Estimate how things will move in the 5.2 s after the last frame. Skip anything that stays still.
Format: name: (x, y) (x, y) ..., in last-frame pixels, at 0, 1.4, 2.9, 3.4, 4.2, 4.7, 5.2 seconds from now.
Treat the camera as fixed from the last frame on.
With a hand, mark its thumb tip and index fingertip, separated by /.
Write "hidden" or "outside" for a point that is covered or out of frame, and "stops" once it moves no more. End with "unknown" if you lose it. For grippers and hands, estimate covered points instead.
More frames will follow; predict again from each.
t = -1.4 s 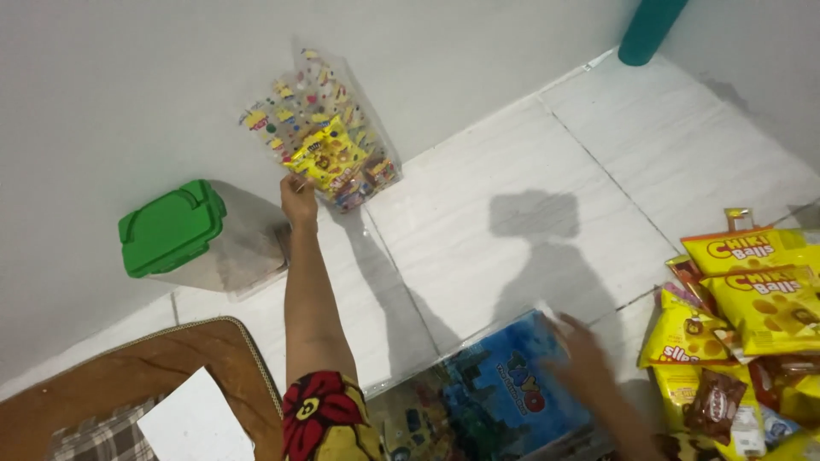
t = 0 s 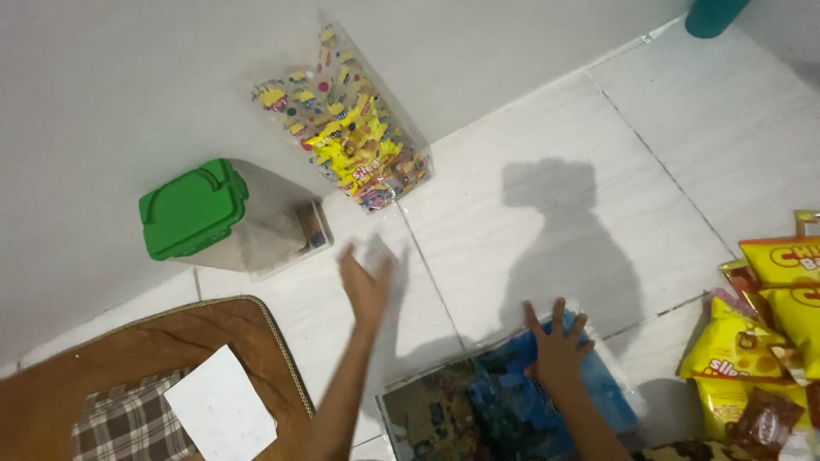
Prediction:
blue Tayo plastic gift bag: (502, 400) (490, 385) outside outside outside outside outside
left hand: (385, 252)/(351, 236) (512, 355)/(510, 326) outside outside outside outside outside
right hand: (527, 368)/(529, 304) outside outside outside outside outside outside

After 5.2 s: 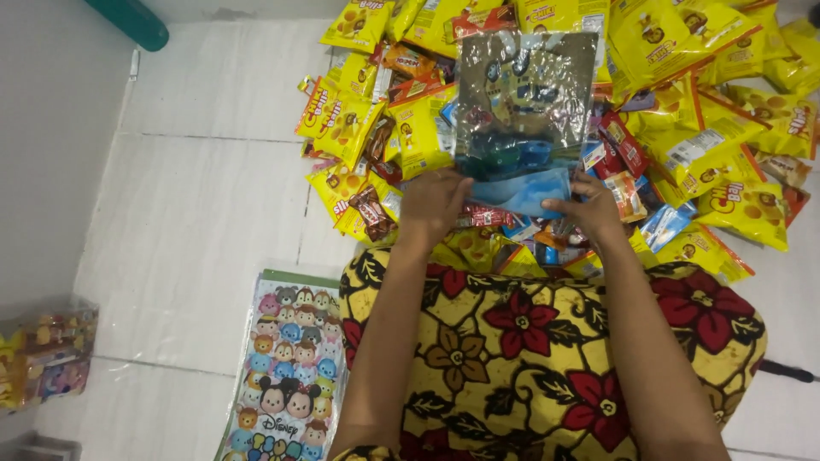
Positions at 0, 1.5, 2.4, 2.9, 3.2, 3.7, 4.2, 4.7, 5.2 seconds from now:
blue Tayo plastic gift bag: (523, 133) (524, 138) (528, 132) (533, 129) (537, 130) (522, 138) (512, 141) (505, 145) (502, 144)
small blue milk carton: hidden (580, 145) (532, 191) (547, 187) (549, 190) hidden hidden hidden hidden
orange and cream snack packet: (624, 196) (624, 196) (624, 196) (624, 196) (624, 196) (624, 196) (667, 180) (702, 167) (609, 158)
left hand: (475, 180)/(468, 193) (460, 197)/(476, 182) (472, 188)/(481, 173) (481, 194)/(483, 188) (476, 182)/(475, 181) (473, 184)/(474, 184) (471, 190)/(472, 191) stops
right hand: (539, 208)/(554, 194) (568, 161)/(590, 108) (559, 199)/(542, 177) (565, 197)/(550, 167) (533, 210)/(540, 174) (626, 157)/(644, 131) (624, 189)/(648, 185) (673, 176)/(708, 173) (648, 146)/(643, 141)

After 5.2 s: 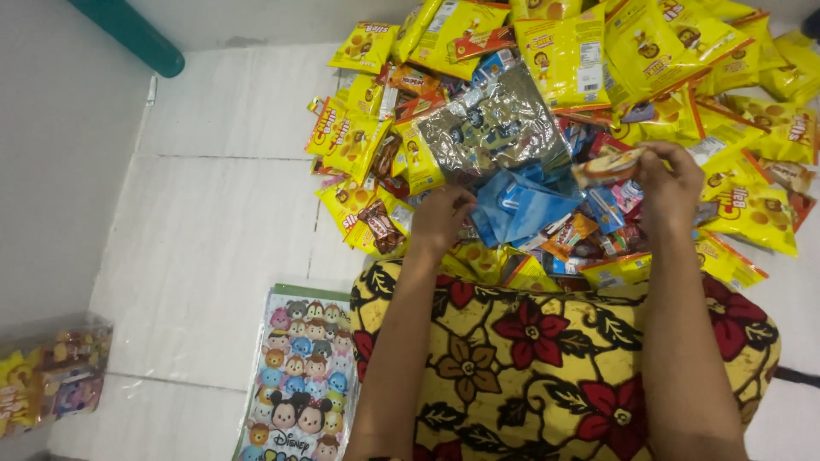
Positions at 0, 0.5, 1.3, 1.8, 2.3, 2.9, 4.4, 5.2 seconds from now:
blue Tayo plastic gift bag: (504, 156) (500, 147) (570, 138) (562, 151) (562, 155) (566, 152) (523, 108) (503, 139)
small blue milk carton: hidden hidden (560, 200) (535, 212) (517, 218) (514, 210) hidden hidden
orange and cream snack packet: (609, 166) (622, 269) stops
left hand: (473, 204)/(474, 206) (469, 208)/(474, 205) (496, 216)/(495, 178) (501, 227)/(514, 195) (512, 230)/(513, 199) (516, 228)/(510, 196) (469, 179)/(469, 158) (442, 173)/(465, 143)
right hand: (645, 155)/(640, 150) (499, 190)/(499, 199) (569, 218)/(564, 189) (541, 230)/(548, 203) (534, 233)/(537, 205) (530, 230)/(534, 195) (557, 79)/(554, 80) (577, 70)/(571, 77)

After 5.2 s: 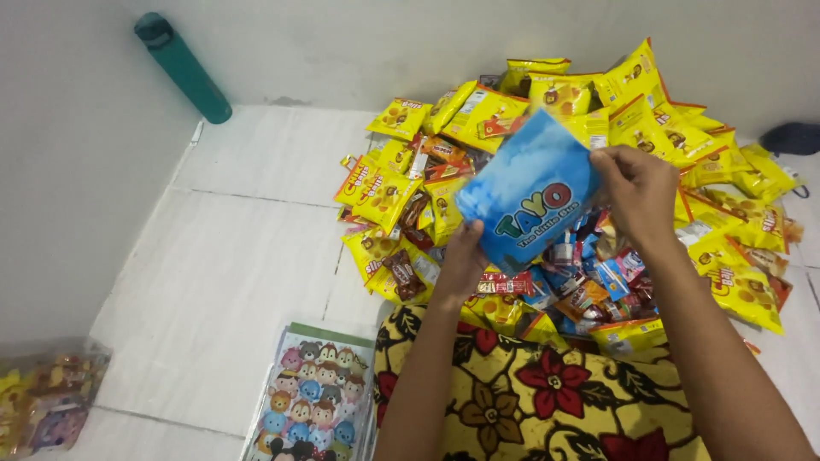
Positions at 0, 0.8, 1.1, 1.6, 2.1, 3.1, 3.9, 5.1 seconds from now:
blue Tayo plastic gift bag: (532, 199) (546, 232) (571, 202) (557, 211) (563, 212) (551, 230) (548, 234) (560, 221)
small blue milk carton: hidden hidden (526, 248) (534, 261) (542, 259) (559, 292) (522, 280) (521, 266)
left hand: (479, 222)/(495, 201) (498, 238)/(484, 226) (516, 255)/(500, 234) (509, 267)/(524, 243) (516, 259)/(518, 252) (507, 282)/(528, 268) (514, 295)/(520, 263) (526, 278)/(521, 253)
right hand: (596, 150)/(590, 155) (581, 276)/(580, 269) (609, 259)/(612, 244) (567, 279)/(564, 274) (546, 273)/(550, 250) (577, 310)/(570, 287) (581, 273)/(569, 251) (651, 206)/(648, 210)

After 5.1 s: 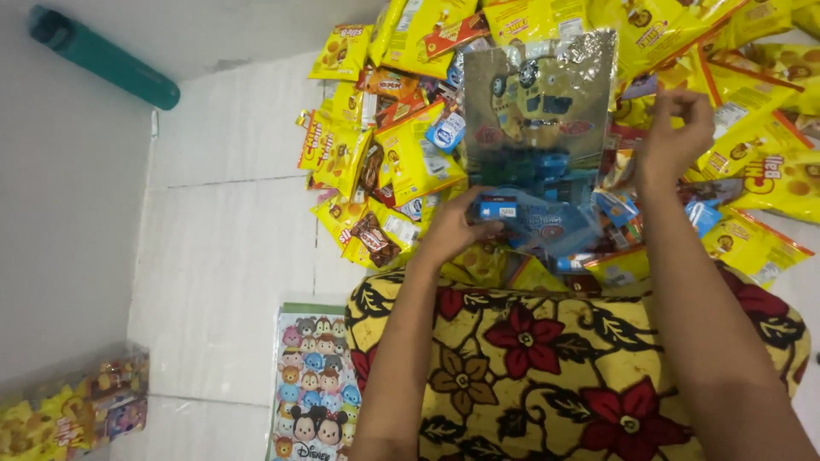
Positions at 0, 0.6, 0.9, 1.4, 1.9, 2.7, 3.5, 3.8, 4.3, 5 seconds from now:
orange and cream snack packet: hidden (607, 227) (646, 144) (520, 210) (539, 212) hidden hidden hidden hidden hidden
red snack packet: (630, 139) (630, 139) (630, 139) (630, 139) (620, 139) (555, 208) (536, 216) stops
right hand: (661, 95)/(656, 103) (614, 200)/(631, 180) (637, 169)/(670, 137) (529, 215)/(535, 192) (622, 151)/(631, 118) (549, 193)/(576, 182) (700, 125)/(705, 117) (673, 153)/(672, 146) (675, 166)/(673, 157) (750, 178)/(740, 157)

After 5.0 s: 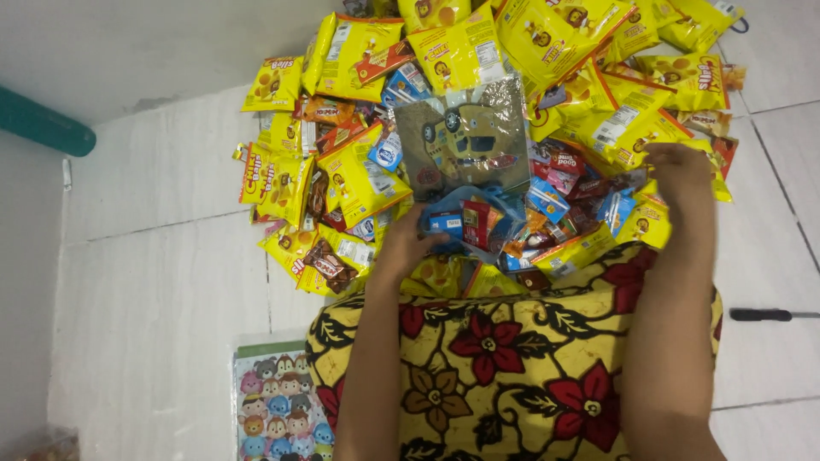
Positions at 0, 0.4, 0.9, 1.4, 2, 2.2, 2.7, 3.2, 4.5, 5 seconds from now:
orange and white snack bar packet: (529, 230) (529, 230) (529, 230) (529, 230) (529, 230) (529, 230) (529, 230) (529, 230) (535, 232) (497, 222)
right hand: (652, 169)/(641, 153) (689, 182)/(670, 167) (644, 182)/(629, 178) (479, 346)/(484, 335) (477, 352)/(499, 359) (480, 358)/(498, 351) (487, 352)/(495, 349) (481, 350)/(491, 347) (546, 270)/(552, 257) (496, 230)/(504, 194)

